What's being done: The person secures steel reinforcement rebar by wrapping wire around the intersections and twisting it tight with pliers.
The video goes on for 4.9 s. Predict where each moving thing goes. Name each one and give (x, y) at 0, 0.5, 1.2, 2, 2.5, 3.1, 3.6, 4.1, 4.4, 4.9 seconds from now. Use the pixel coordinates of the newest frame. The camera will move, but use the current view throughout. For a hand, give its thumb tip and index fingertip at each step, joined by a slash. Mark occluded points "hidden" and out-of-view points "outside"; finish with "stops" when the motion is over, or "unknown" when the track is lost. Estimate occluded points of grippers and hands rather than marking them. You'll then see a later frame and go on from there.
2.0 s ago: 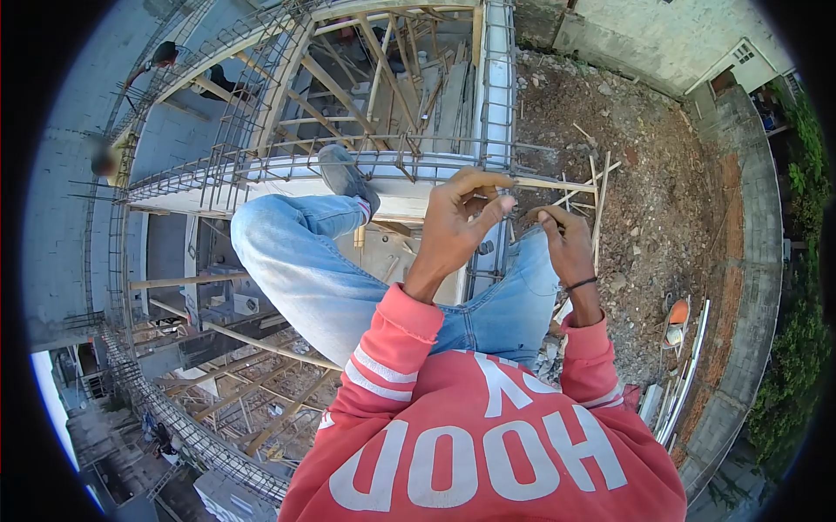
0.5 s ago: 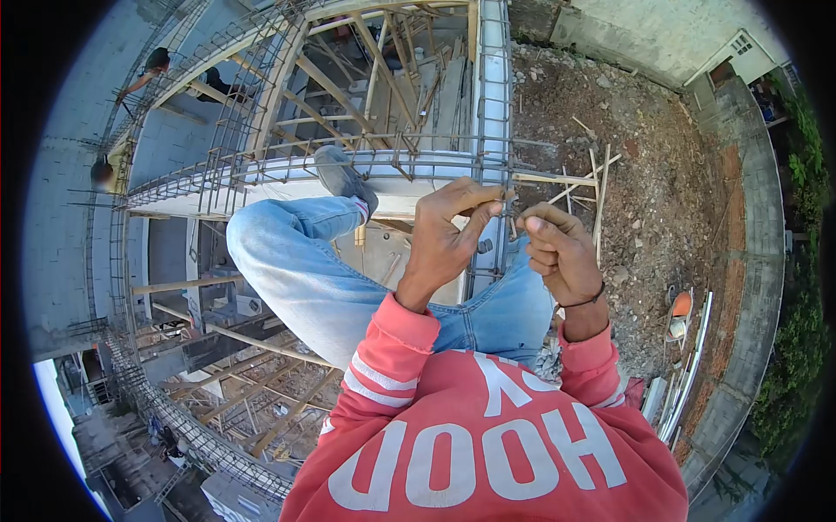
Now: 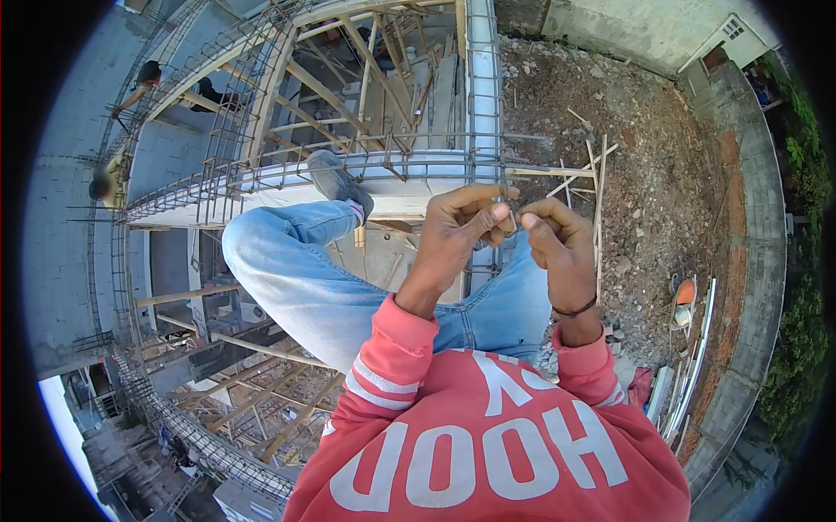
thin steel tie wire: (515, 215) (507, 213) (496, 205) (501, 203) (510, 194) (528, 197) (523, 198) (516, 192) (524, 193) (515, 195)
left hand: (501, 203)/(508, 188) (506, 206)/(506, 190) (492, 193)/(485, 185) (490, 192)/(493, 184) (497, 198)/(499, 191) (521, 203)/(524, 188) (519, 202)/(518, 193) (515, 185)/(511, 186) (518, 190)/(507, 186) (505, 189)/(498, 174)
right hand: (531, 214)/(528, 219) (484, 229)/(479, 233) (493, 219)/(491, 228) (528, 207)/(519, 218) (522, 194)/(515, 209) (542, 192)/(530, 206) (529, 197)/(521, 218) (519, 197)/(521, 205) (528, 201)/(536, 201) (522, 206)/(533, 201)

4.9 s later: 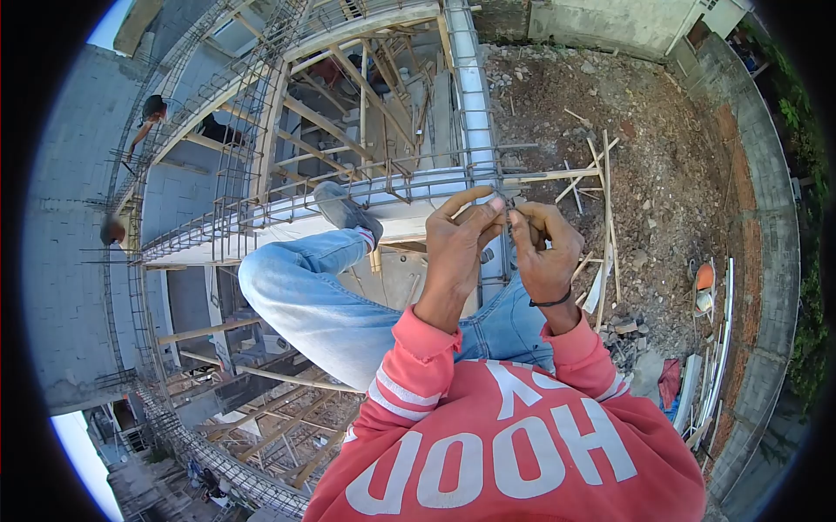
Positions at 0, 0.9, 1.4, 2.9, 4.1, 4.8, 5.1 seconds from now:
thin steel tie wire: (507, 206) (503, 218) (486, 222) (519, 243) (485, 230) (440, 211) (418, 209)
left hand: (495, 202)/(489, 188) (488, 200)/(484, 185) (466, 192)/(487, 198) (510, 234)/(513, 227) (469, 227)/(468, 224) (444, 211)/(441, 206) (398, 200)/(398, 195)
right hand: (514, 215)/(524, 209) (521, 215)/(515, 233) (496, 231)/(497, 224) (526, 248)/(530, 255) (496, 231)/(501, 235) (446, 204)/(451, 205) (436, 212)/(447, 215)

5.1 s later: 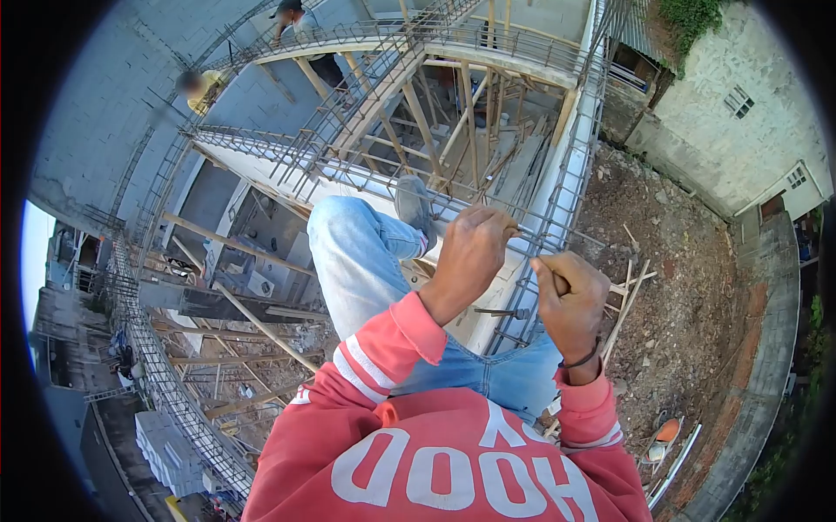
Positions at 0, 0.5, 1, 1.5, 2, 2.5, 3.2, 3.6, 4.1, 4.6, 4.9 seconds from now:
thin steel tie wire: (526, 248) (565, 252) (551, 245) (553, 249) (520, 250) (578, 286) (600, 307) (614, 321) (668, 351) (594, 323) (555, 291)
left hand: (512, 232)/(513, 227) (541, 274)/(544, 268) (522, 240)/(527, 232) (528, 259)/(532, 257) (500, 230)/(504, 229) (548, 291)/(550, 296) (592, 280)/(602, 279) (590, 281)/(613, 284) (631, 311)/(642, 278) (604, 311)/(606, 320) (517, 256)/(526, 262)
right hand: (542, 257)/(549, 264) (584, 241)/(588, 248) (572, 259)/(576, 263) (569, 238)/(576, 232) (553, 254)/(554, 251) (602, 272)/(606, 265) (612, 318)/(615, 321) (611, 350)/(607, 352) (674, 352)/(660, 358) (589, 330)/(579, 330) (590, 326)/(587, 326)

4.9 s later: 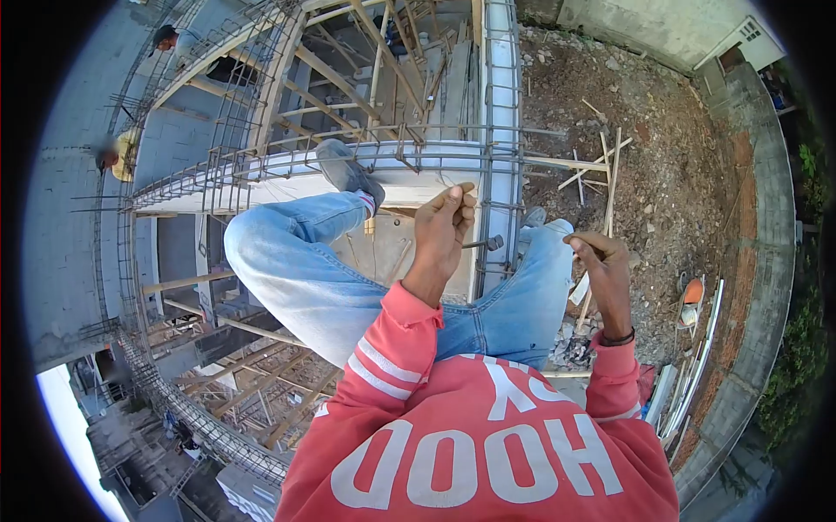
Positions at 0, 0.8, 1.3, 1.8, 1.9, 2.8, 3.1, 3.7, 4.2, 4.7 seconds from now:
thin steel tie wire: (516, 213) (485, 151) (501, 127) (523, 95) (544, 98) (572, 110) (559, 123) (547, 68) (458, 107) (466, 115)
left hand: (456, 188)/(472, 190) (423, 160)/(438, 174) (450, 132)/(466, 146) (447, 109)/(451, 112) (455, 117)/(463, 119) (552, 131)/(546, 130) (532, 142)/(529, 139) (438, 77)/(468, 104) (383, 79)/(416, 86) (374, 79)/(390, 88)
right hand: (572, 242)/(568, 241) (547, 130)/(547, 139) (545, 115)/(554, 120) (607, 94)/(607, 86) (637, 92)/(632, 87) (638, 16)/(559, 53) (652, 45)/(566, 52) (641, 55)/(644, 55) (500, 128)/(493, 152) (516, 143)/(518, 146)

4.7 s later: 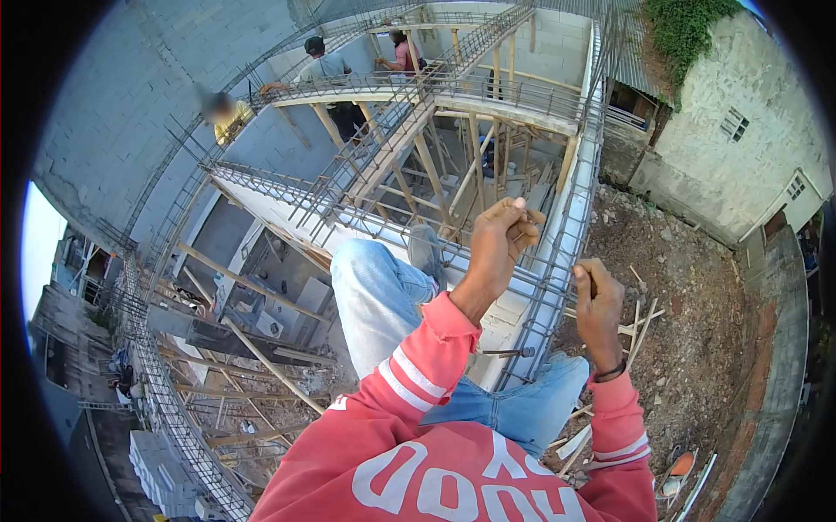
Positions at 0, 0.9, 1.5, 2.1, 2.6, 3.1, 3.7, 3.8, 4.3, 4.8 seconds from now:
thin steel tie wire: (558, 241) (572, 331) (565, 312) (558, 356) (551, 368) (557, 356) (549, 367) (542, 376) (554, 362) (547, 313)
left hand: (517, 200)/(524, 209) (566, 315)/(569, 315) (556, 302)/(560, 303) (548, 369)/(549, 365) (546, 363)/(540, 368) (546, 353)/(547, 350) (534, 361)/(537, 362) (528, 370)/(531, 371) (538, 352)/(543, 345) (523, 305)/(523, 298)
right hand: (579, 267)/(579, 270) (583, 347)/(587, 345) (572, 319)/(572, 321) (572, 360)/(572, 359) (555, 376)/(556, 375) (564, 365)/(561, 368) (553, 373)/(551, 381) (548, 381)/(544, 386) (567, 375)/(561, 377) (564, 329)/(564, 326)

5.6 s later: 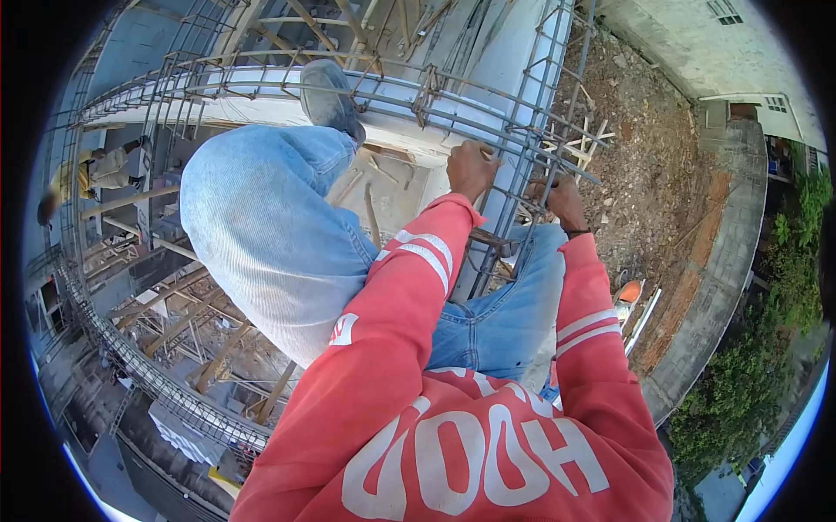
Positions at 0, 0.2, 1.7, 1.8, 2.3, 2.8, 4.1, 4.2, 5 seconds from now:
thin steel tie wire: (519, 171) (512, 162) (515, 157) (514, 157) (519, 154) (518, 155) (526, 155) (526, 155) (514, 151)
left hand: (498, 165)/(489, 158) (492, 151)/(487, 133) (507, 147)/(507, 134) (506, 150)/(510, 138) (502, 154)/(514, 140) (504, 152)/(522, 131) (520, 157)/(527, 133) (520, 157)/(526, 133) (499, 153)/(508, 145)
right hand: (533, 187)/(532, 185) (528, 178)/(526, 178) (511, 165)/(510, 173) (510, 167)/(510, 173) (519, 168)/(518, 158) (519, 163)/(520, 154) (528, 155)/(527, 150) (529, 157)/(529, 153) (509, 159)/(523, 156)

